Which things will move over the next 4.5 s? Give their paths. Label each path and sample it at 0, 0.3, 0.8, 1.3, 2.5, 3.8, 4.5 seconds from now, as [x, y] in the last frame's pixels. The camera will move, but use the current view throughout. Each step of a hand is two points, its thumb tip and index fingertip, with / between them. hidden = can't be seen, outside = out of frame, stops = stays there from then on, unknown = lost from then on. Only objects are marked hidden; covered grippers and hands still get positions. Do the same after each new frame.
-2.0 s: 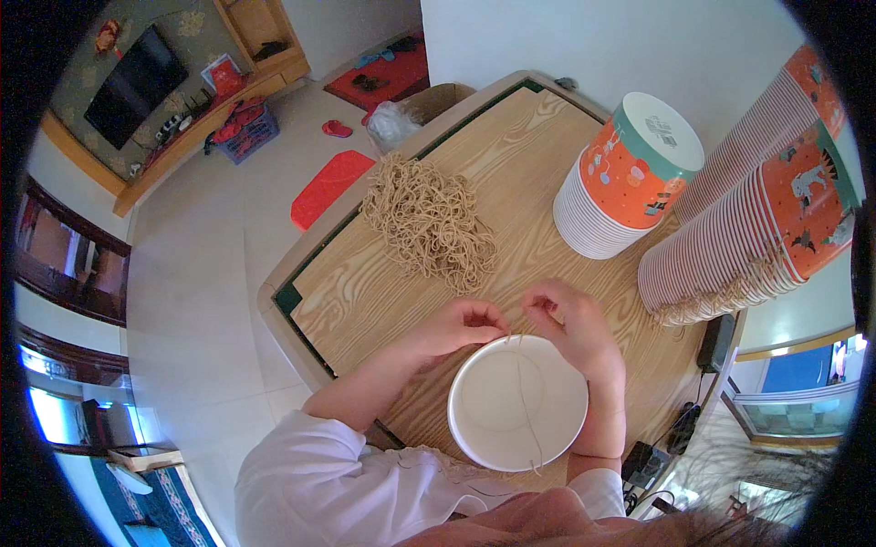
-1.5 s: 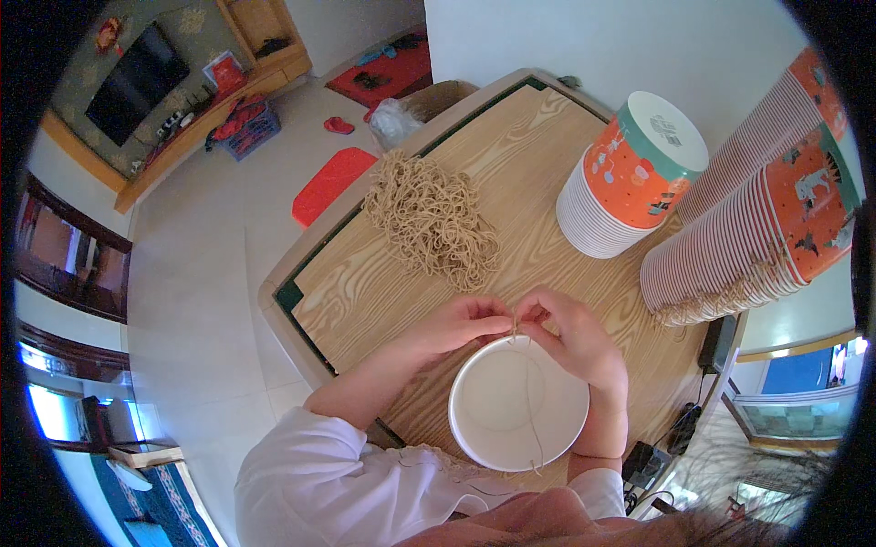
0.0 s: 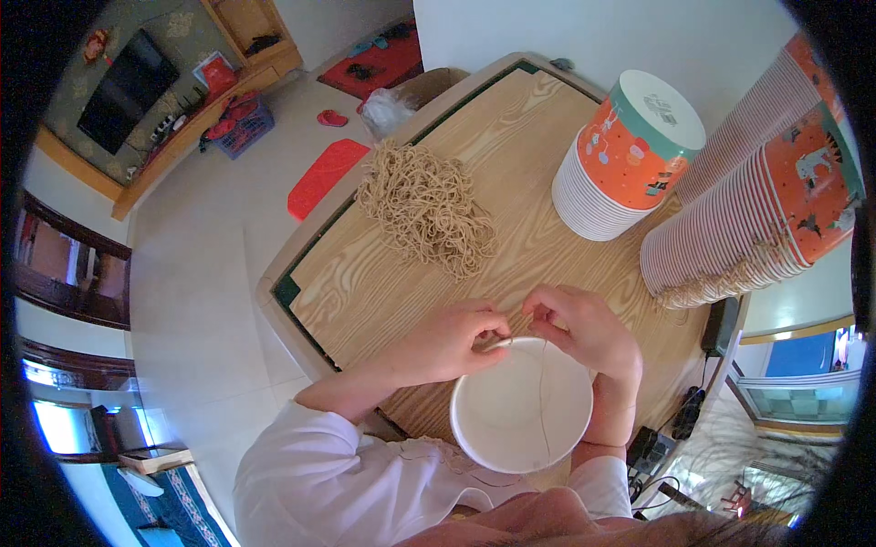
orange and green paper bucket: [521, 405] [466, 364] [432, 328] [488, 297] [837, 173] [819, 174] [819, 174]
orange and green paper bucket: [639, 142] [639, 142] [639, 142] [639, 142] [639, 142] [631, 140] [714, 8]
piece of jute twine: [541, 394] [536, 397] [525, 402] [509, 411] [805, 195] hidden hidden
left hand: [503, 355]/[500, 340] [453, 303]/[445, 301] [444, 309]/[439, 290] [438, 213]/[469, 202] [801, 102]/[792, 85] [596, 243]/[615, 217] [591, 232]/[591, 210]
right hand: [535, 327]/[534, 310] [538, 320]/[531, 304] [543, 274]/[526, 257] [599, 331]/[624, 238] [820, 241]/[846, 216] [662, 148]/[669, 135] [815, 128]/[815, 115]

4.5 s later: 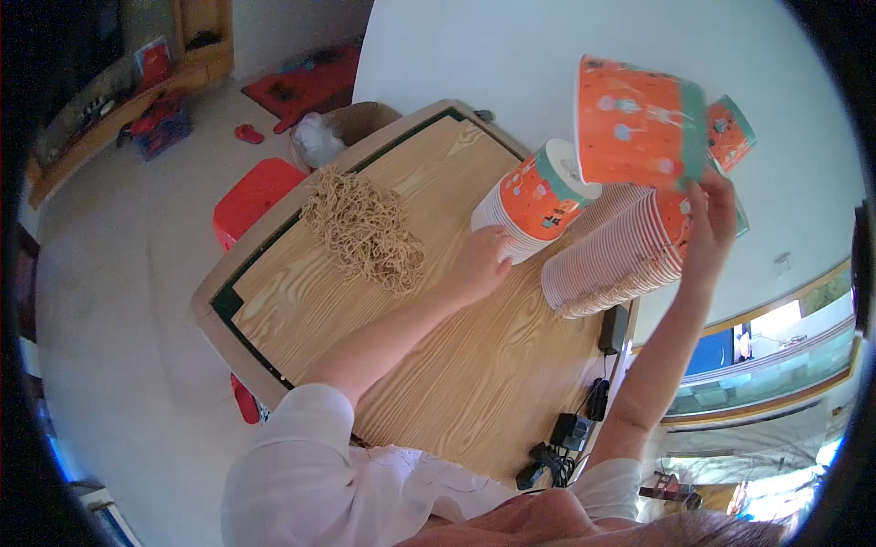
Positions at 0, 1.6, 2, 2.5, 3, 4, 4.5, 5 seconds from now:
orange and green paper bucket: [639, 126] [463, 337] [496, 317] [496, 317] [496, 317] [496, 317] [496, 317] [483, 289]
piece of jute twine: hidden [360, 233] [430, 251] [479, 264] [496, 290] [519, 289] [485, 266] hidden
left hand: [509, 257]/[509, 240] [356, 239]/[345, 225] [483, 288]/[484, 280] [423, 248]/[422, 242] [501, 306]/[516, 263] [509, 295]/[513, 283] [478, 277]/[476, 267] [473, 266]/[472, 258]
right hand: [693, 184]/[695, 176] [497, 323]/[502, 309] [515, 296]/[528, 274] [529, 286]/[534, 282] [509, 298]/[511, 290] [516, 296]/[524, 290] [493, 288]/[486, 270] [528, 303]/[517, 280]

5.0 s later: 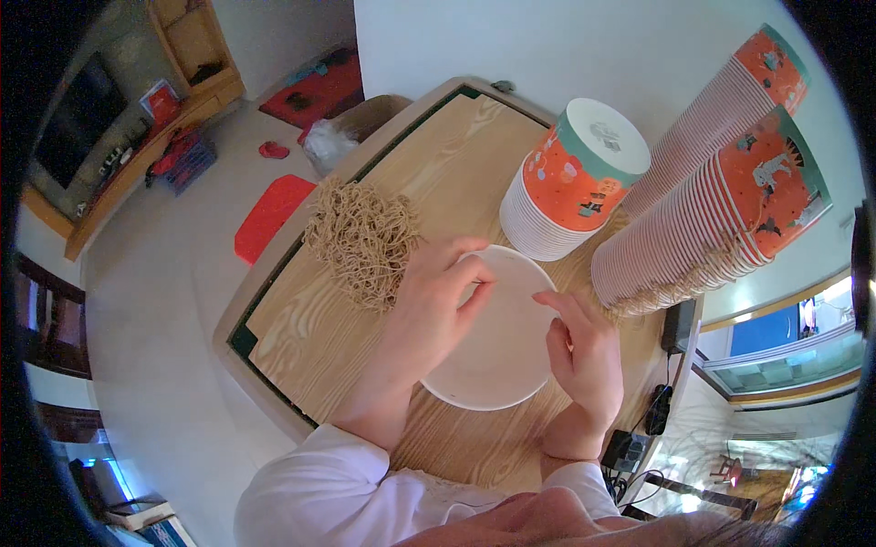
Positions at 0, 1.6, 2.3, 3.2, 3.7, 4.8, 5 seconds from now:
orange and green paper bucket: [486, 331] [483, 334] [512, 353] [510, 400] [510, 398] [500, 386] [498, 383]
piece of jute twine: hidden hidden hidden [523, 331] [511, 329] [526, 312] [528, 309]
left hand: [485, 287]/[480, 279] [494, 287]/[492, 278] [531, 324]/[537, 318] [506, 335]/[505, 326] [488, 339]/[490, 332] [504, 317]/[530, 308] [509, 313]/[532, 303]
right hand: [561, 326]/[544, 298] [546, 355]/[544, 330] [560, 319]/[560, 285] [538, 315]/[539, 308] [526, 307]/[528, 305] [539, 317]/[539, 311] [545, 314]/[546, 307]

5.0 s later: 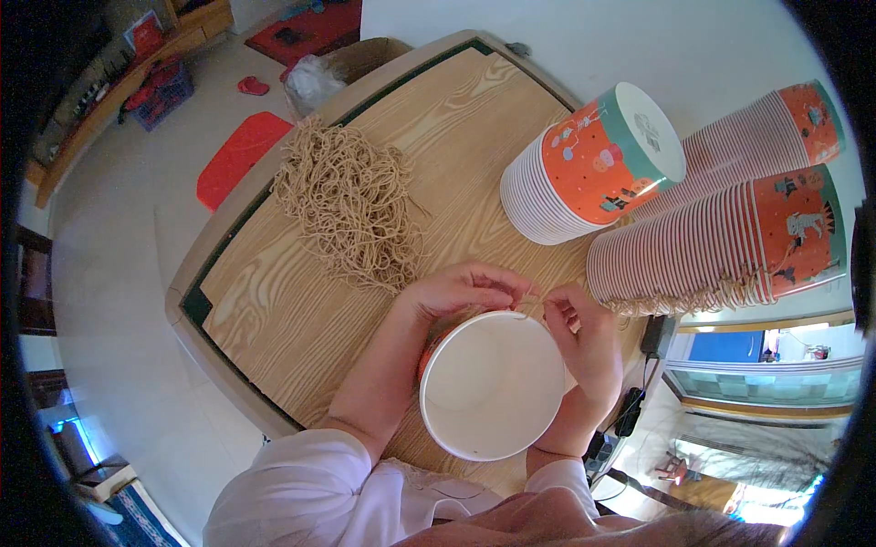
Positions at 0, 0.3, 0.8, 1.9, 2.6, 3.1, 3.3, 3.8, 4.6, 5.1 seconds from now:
piece of jute twine: [528, 301] [529, 306] [531, 310] [529, 322] [523, 326] [528, 328] [526, 330] [526, 326] [527, 321] [528, 312]
left hand: [507, 302]/[531, 293] [515, 306]/[526, 303] [523, 312]/[527, 309] [519, 307]/[520, 302] [507, 322]/[510, 315] [522, 328]/[538, 318] [517, 330]/[526, 320] [512, 324]/[519, 316] [511, 305]/[515, 301] [522, 296]/[527, 292]
right hand: [548, 310]/[550, 303] [543, 309]/[546, 303] [542, 309]/[544, 300] [555, 322]/[550, 311] [538, 341]/[528, 335] [538, 340]/[531, 332] [536, 340]/[531, 330] [540, 342]/[534, 332] [538, 327]/[541, 317] [530, 311]/[528, 299]

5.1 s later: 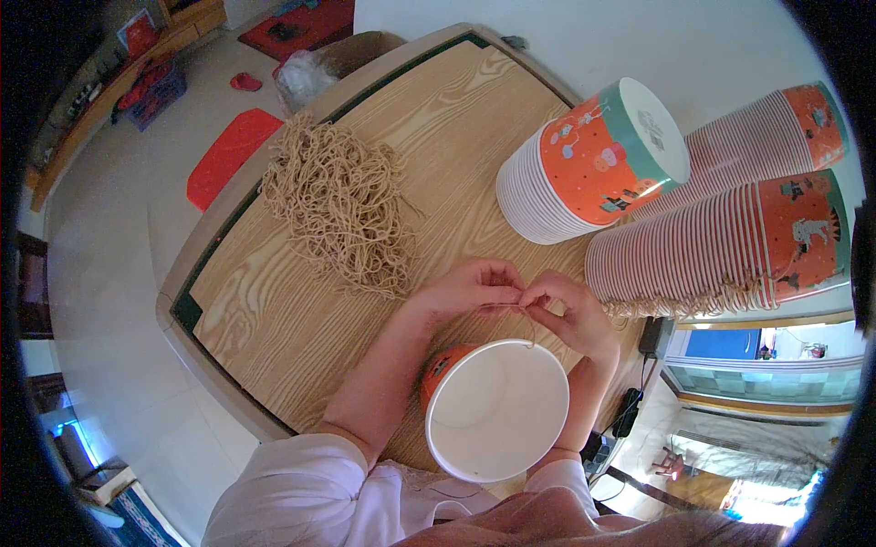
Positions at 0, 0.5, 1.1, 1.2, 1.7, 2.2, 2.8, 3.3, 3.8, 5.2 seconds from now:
orange and green paper bucket: [495, 409] [495, 408] [494, 412] [495, 411] [494, 407] [498, 407] [522, 389] [510, 385] [478, 470] [478, 470]
piece of jute twine: [524, 315] [526, 315] [518, 326] [516, 323] [518, 321] [521, 323] [498, 265] [454, 279] [504, 457] [530, 355]
left hand: [519, 299]/[523, 294] [515, 310]/[518, 305] [508, 310]/[506, 304] [507, 308]/[507, 302] [506, 305]/[504, 298] [507, 307]/[506, 300] [411, 219]/[437, 210] [341, 242]/[365, 192] [397, 424]/[403, 399] [522, 362]/[519, 351]
right hand: [527, 314]/[525, 302] [528, 315]/[523, 305] [533, 349]/[528, 341] [532, 347]/[527, 336] [531, 337]/[531, 328] [533, 346]/[529, 338] [578, 315]/[574, 297] [585, 356]/[591, 324] [490, 337]/[477, 309] [538, 352]/[549, 341]

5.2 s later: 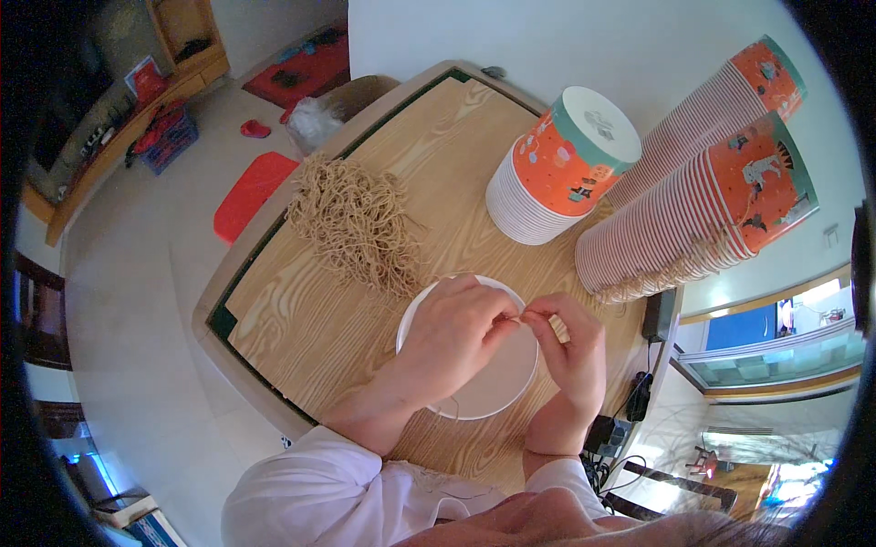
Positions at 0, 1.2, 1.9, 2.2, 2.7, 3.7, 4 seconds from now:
orange and green paper bucket: [472, 353] [489, 355] [486, 353] [487, 354] [482, 356] [486, 399] [484, 387]
piece of jute twine: [517, 321] [453, 364] [451, 360] [455, 358] [450, 358] [466, 378] [471, 373]
left hand: [511, 327]/[507, 317] [471, 301]/[470, 296] [466, 300]/[465, 295] [468, 296]/[467, 290] [472, 295]/[468, 290] [476, 311]/[484, 315] [483, 316]/[504, 316]
right hand: [525, 320]/[533, 309] [536, 281]/[540, 284] [533, 287]/[538, 285] [521, 287]/[520, 277] [496, 290]/[488, 279] [512, 308]/[508, 301] [512, 304]/[510, 296]

